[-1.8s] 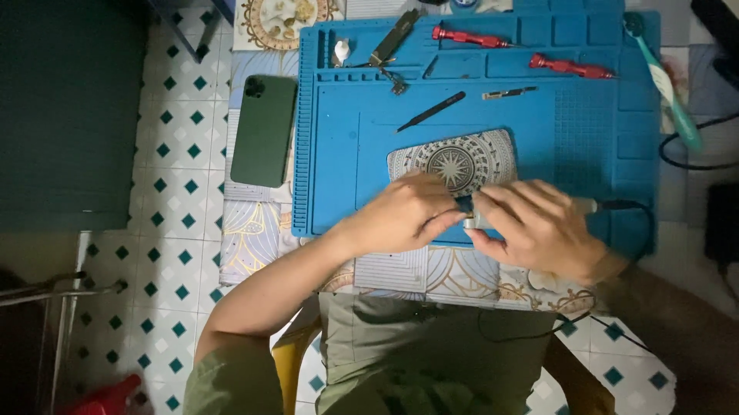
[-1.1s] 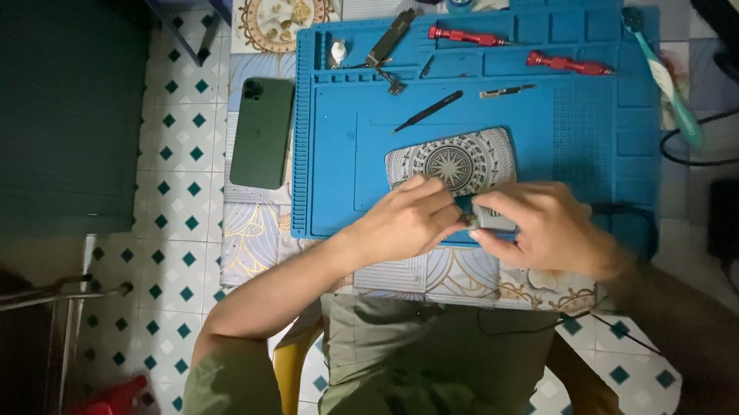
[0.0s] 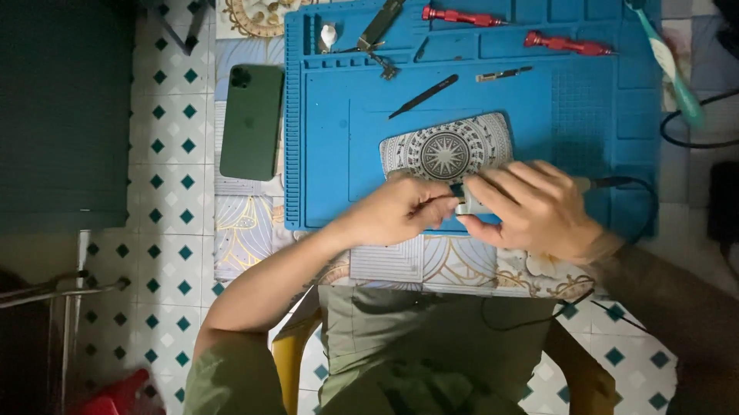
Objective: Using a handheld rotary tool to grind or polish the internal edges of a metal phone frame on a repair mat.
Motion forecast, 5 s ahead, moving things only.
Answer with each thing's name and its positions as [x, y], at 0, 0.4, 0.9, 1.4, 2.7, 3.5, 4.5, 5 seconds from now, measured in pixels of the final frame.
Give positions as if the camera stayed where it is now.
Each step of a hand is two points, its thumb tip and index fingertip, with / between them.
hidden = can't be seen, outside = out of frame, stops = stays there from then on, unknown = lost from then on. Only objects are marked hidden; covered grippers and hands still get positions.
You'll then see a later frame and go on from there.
gray handheld rotary tool: [517, 193] [519, 196] [517, 162] [575, 111] [568, 200] [573, 269] [560, 265] [565, 268]
metal phone frame with patterned back: [446, 152] [446, 152] [442, 155] [447, 155] [449, 125] [449, 135] stops
left hand: [456, 205]/[449, 222] [454, 206]/[448, 218] [434, 171]/[432, 128] [425, 201]/[405, 138] [431, 164]/[439, 133] [431, 180]/[438, 138] stops
right hand: [458, 217]/[468, 186] [461, 219]/[467, 193] [493, 193]/[494, 142] [553, 141]/[576, 85] [575, 213]/[571, 202] [570, 263]/[549, 226] [548, 294]/[536, 229] [565, 270]/[542, 227]

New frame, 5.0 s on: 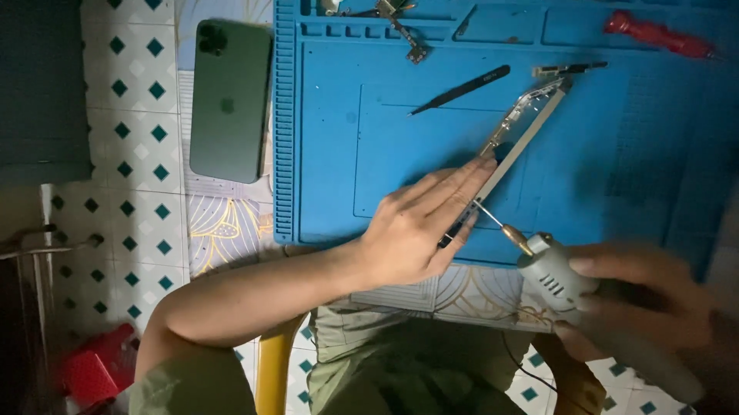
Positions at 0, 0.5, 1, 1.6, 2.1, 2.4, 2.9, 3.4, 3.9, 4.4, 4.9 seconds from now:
right hand: [598, 313]/[582, 264] [590, 318]/[579, 270] [599, 306]/[586, 258] [591, 311]/[584, 262] [595, 319]/[579, 266] [593, 321]/[580, 268] [591, 320]/[579, 270] [556, 338]/[573, 306] [562, 342]/[576, 300] [595, 310]/[584, 258] [607, 306]/[597, 256]

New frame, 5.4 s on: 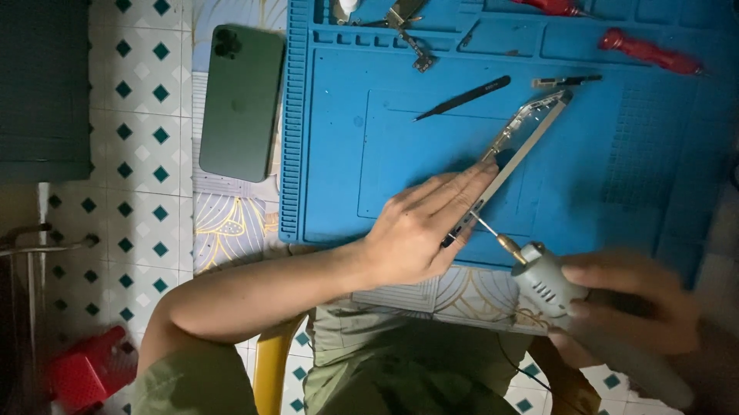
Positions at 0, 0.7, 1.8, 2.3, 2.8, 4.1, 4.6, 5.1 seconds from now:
gray handheld rotary tool: [593, 320] [593, 318] [596, 311] [593, 312] [591, 318] [580, 308] [592, 304] [589, 303]
right hand: [587, 315]/[576, 271] [570, 334]/[574, 281] [556, 327]/[577, 295] [554, 333]/[575, 300] [549, 336]/[567, 307] [531, 310]/[547, 289] [541, 302]/[562, 280] [537, 306]/[558, 284]

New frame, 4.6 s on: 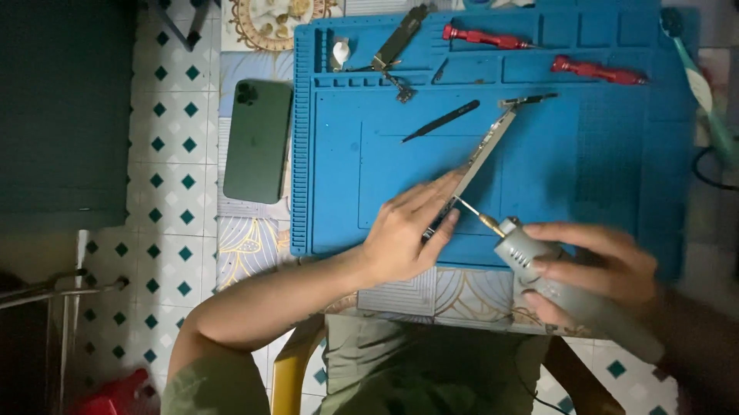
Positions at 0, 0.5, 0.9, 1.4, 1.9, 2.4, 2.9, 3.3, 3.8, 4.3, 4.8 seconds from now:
right hand: [527, 292]/[540, 268] [525, 298]/[537, 272] [525, 304]/[532, 277] [522, 307]/[535, 280] [525, 293]/[537, 270] [519, 308]/[529, 284] [523, 308]/[534, 279] [519, 305]/[536, 277] [522, 313]/[535, 284] [524, 306]/[535, 278] [522, 305]/[535, 279]

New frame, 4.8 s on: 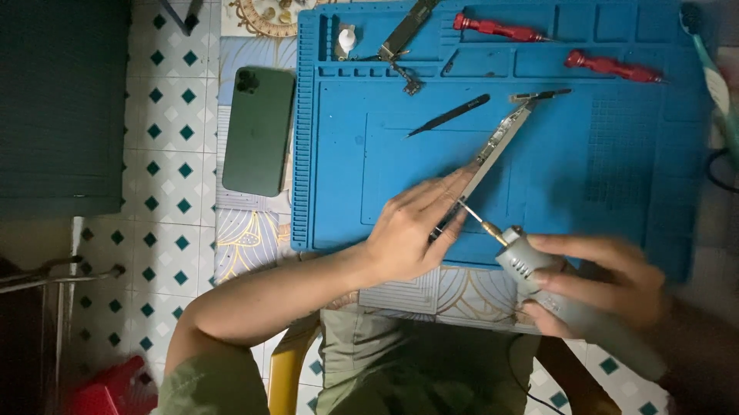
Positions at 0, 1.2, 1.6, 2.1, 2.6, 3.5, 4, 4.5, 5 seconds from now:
gray handheld rotary tool: [572, 296] [573, 297] [573, 294] [567, 306] [575, 294] [567, 311] [584, 301] [573, 318] [595, 357]
right hand: [526, 306]/[542, 281] [526, 307]/[539, 279] [527, 303]/[541, 276] [526, 317]/[538, 291] [530, 298]/[543, 276] [524, 321]/[534, 294] [547, 320]/[558, 285] [575, 325]/[554, 264] [592, 343]/[575, 351]

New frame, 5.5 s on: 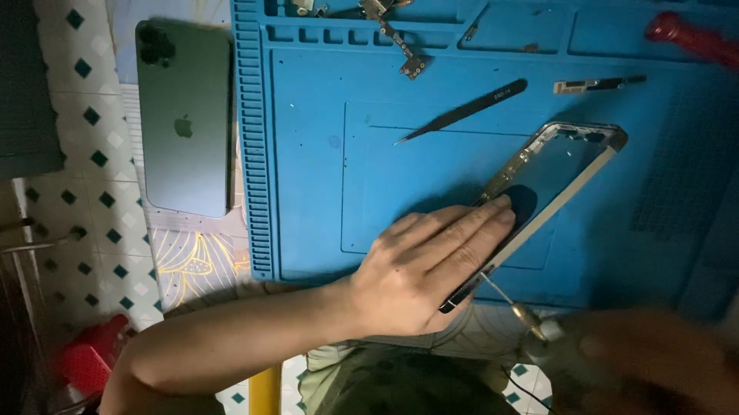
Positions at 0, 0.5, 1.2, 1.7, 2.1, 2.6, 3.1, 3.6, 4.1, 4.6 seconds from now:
left hand: [479, 261]/[505, 218] [475, 258]/[506, 217] [476, 263]/[504, 219] [483, 277]/[508, 224] stops
right hand: [611, 392]/[575, 336] [599, 389]/[562, 335] [623, 393]/[582, 333] [601, 387]/[576, 329] [550, 395]/[570, 354] [561, 392]/[582, 351] [611, 367]/[584, 319] [578, 391]/[575, 325] [570, 398]/[580, 329] [592, 388]/[579, 323]

